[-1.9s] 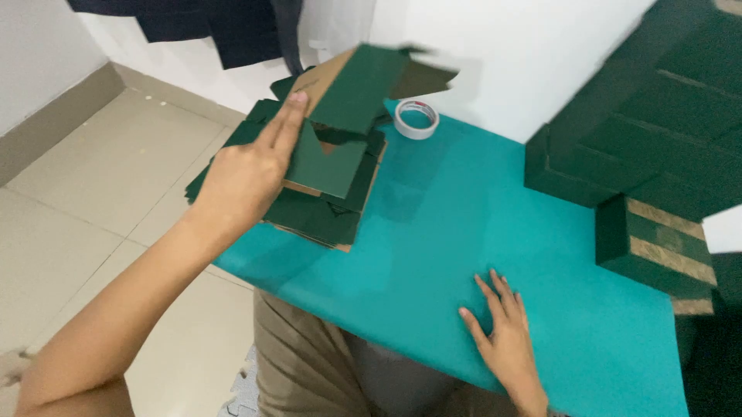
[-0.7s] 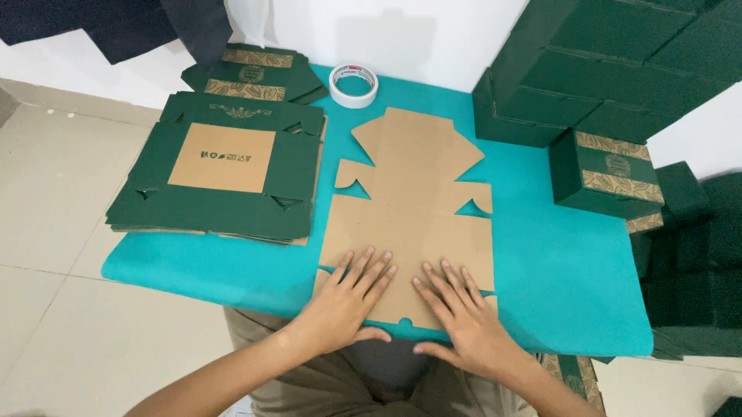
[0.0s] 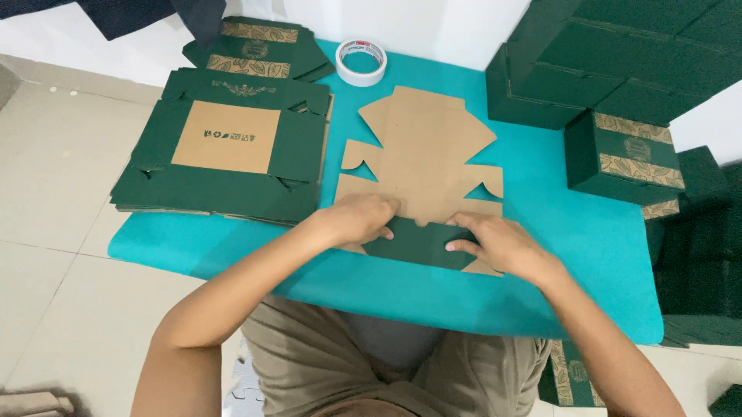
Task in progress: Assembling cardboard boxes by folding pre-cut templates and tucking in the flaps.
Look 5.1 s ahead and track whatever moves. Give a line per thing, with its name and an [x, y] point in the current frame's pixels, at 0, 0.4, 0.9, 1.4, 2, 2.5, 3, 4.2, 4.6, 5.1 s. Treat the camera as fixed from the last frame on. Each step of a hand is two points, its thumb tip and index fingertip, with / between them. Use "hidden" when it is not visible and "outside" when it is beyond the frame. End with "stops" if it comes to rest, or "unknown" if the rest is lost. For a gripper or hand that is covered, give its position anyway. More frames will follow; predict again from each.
green and brown cardboard box template: [423, 185] [416, 186] [414, 183] [414, 182] [417, 205] [421, 196] [417, 192] [415, 209] stops
left hand: [391, 232]/[394, 210] [385, 240]/[377, 214] [370, 288]/[388, 247] [367, 285]/[390, 244] [382, 334]/[400, 252] [395, 217]/[390, 211] [393, 185]/[392, 158] [435, 210]/[426, 165] stops
right hand: [449, 244]/[449, 224] [442, 249]/[445, 222] [434, 279]/[438, 238] [422, 302]/[424, 257] [427, 333]/[427, 262] [489, 229]/[476, 222] [457, 191]/[442, 174] [475, 223]/[475, 209] [482, 200]/[471, 174] [464, 208]/[463, 176]

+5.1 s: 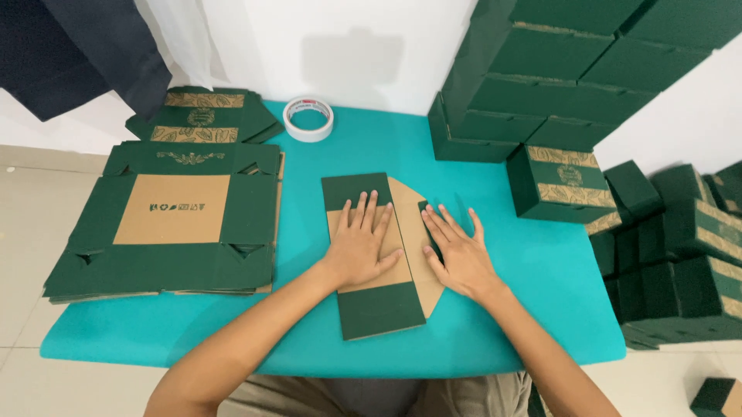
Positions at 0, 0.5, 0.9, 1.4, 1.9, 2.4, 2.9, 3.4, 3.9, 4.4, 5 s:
green and brown cardboard box template: [380, 253] [379, 253] [379, 254] [381, 255] [382, 248] [382, 248] [369, 246] [377, 243] [376, 242] stops
left hand: [399, 251]/[388, 207] [400, 252]/[388, 206] [401, 254]/[389, 207] [402, 253]/[390, 206] [400, 254]/[409, 254] [310, 236]/[328, 237] [275, 243]/[291, 240] [297, 258]/[302, 245] [413, 314]/[404, 285] [421, 313]/[418, 282] [423, 313]/[420, 276]
right hand: [426, 247]/[422, 214] [432, 279]/[428, 240] [438, 304]/[436, 266] [442, 309]/[446, 277] [449, 260]/[450, 242] [469, 268]/[467, 249] [469, 265]/[468, 246] [478, 284]/[457, 273] [465, 300]/[455, 269] [458, 275]/[457, 266] [454, 293]/[445, 281]

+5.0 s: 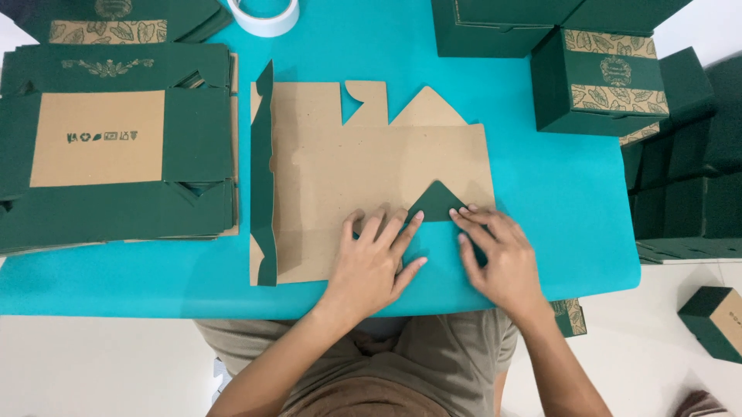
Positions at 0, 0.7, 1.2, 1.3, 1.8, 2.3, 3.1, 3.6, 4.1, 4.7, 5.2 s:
green and brown cardboard box template: [364, 171] [367, 172] [371, 178] [370, 178] [367, 175] [370, 175] [366, 174] [388, 176] stops
left hand: [424, 259]/[421, 216] [419, 264]/[409, 216] [362, 267]/[370, 227] [363, 257]/[367, 222] [369, 214]/[349, 183] [403, 264]/[391, 219] [358, 267]/[331, 212] [351, 281]/[313, 205] [343, 269]/[324, 232] [327, 224]/[301, 197] [397, 271]/[378, 224]
right hand: [462, 234]/[452, 220] [481, 242]/[469, 219] [463, 225]/[467, 224] [447, 233]/[437, 225] [418, 245]/[402, 225] [419, 245]/[400, 222] [424, 243]/[398, 222] [470, 247]/[444, 227] [453, 245]/[450, 230] [410, 266]/[402, 233] [413, 268]/[403, 232]

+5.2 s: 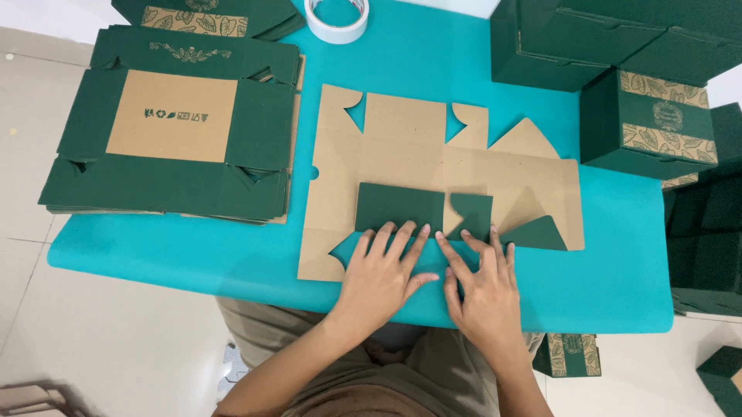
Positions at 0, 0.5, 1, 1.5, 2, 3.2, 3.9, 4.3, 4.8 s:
green and brown cardboard box template: [438, 183] [435, 182] [440, 181] [431, 187] [430, 185] [434, 182] [435, 184] [460, 201] [437, 196]
left hand: [435, 272]/[421, 225] [395, 265]/[387, 220] [377, 275]/[359, 223] [305, 269]/[332, 232] [317, 220]/[301, 168] [365, 271]/[308, 221] [347, 245]/[296, 198] [336, 171]/[344, 146] [339, 101]/[343, 76]
right hand: [449, 272]/[443, 236] [449, 273]/[440, 236] [451, 273]/[441, 237] [434, 270]/[436, 240] [421, 269]/[410, 234] [427, 270]/[413, 234] [425, 267]/[411, 232] [398, 270]/[397, 231] [531, 244]/[511, 223]

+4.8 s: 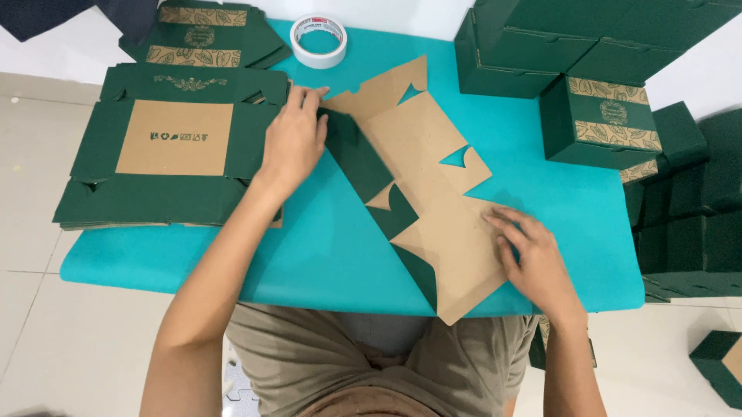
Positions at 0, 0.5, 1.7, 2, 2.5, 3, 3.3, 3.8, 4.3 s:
green and brown cardboard box template: [415, 197] [408, 187] [399, 167] [410, 157] [388, 155] stops
left hand: [321, 116]/[323, 94] [436, 309]/[412, 251] [293, 138]/[297, 92] [322, 107]/[325, 70] [487, 233]/[479, 191] [476, 227]/[473, 189] [477, 229]/[476, 192] [478, 233]/[475, 194] [466, 238]/[464, 187]
right hand: [504, 236]/[484, 218] [473, 256]/[468, 223] [433, 244]/[432, 217] [430, 239]/[430, 213] [485, 244]/[488, 190] [509, 191]/[510, 168] [497, 181]/[514, 151] [482, 190]/[515, 147] [502, 190]/[497, 169]

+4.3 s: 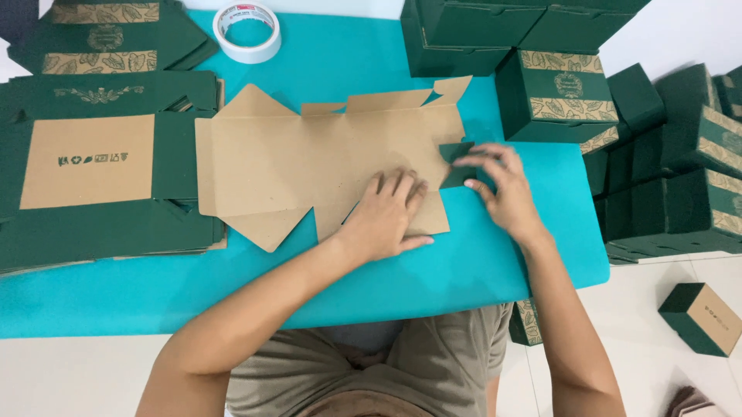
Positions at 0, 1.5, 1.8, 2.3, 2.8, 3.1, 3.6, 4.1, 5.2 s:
green and brown cardboard box template: [333, 160] [337, 174] [336, 174] [339, 171] [340, 173] [333, 171] [331, 173] [328, 173] [325, 175]
left hand: [431, 238]/[424, 183] [421, 256]/[413, 207] [421, 253]/[414, 206] [385, 272]/[370, 213] [322, 235]/[329, 204] [318, 214]/[315, 174] [349, 254]/[340, 218] [315, 267]/[301, 221] [270, 236]/[246, 187]
right hand: [464, 183]/[456, 161] [446, 238]/[432, 216] [446, 236]/[429, 211] [443, 239]/[431, 214] [407, 233]/[410, 208] [379, 242]/[354, 220] [381, 244]/[350, 223] [380, 246]/[349, 224] [333, 246]/[295, 227]

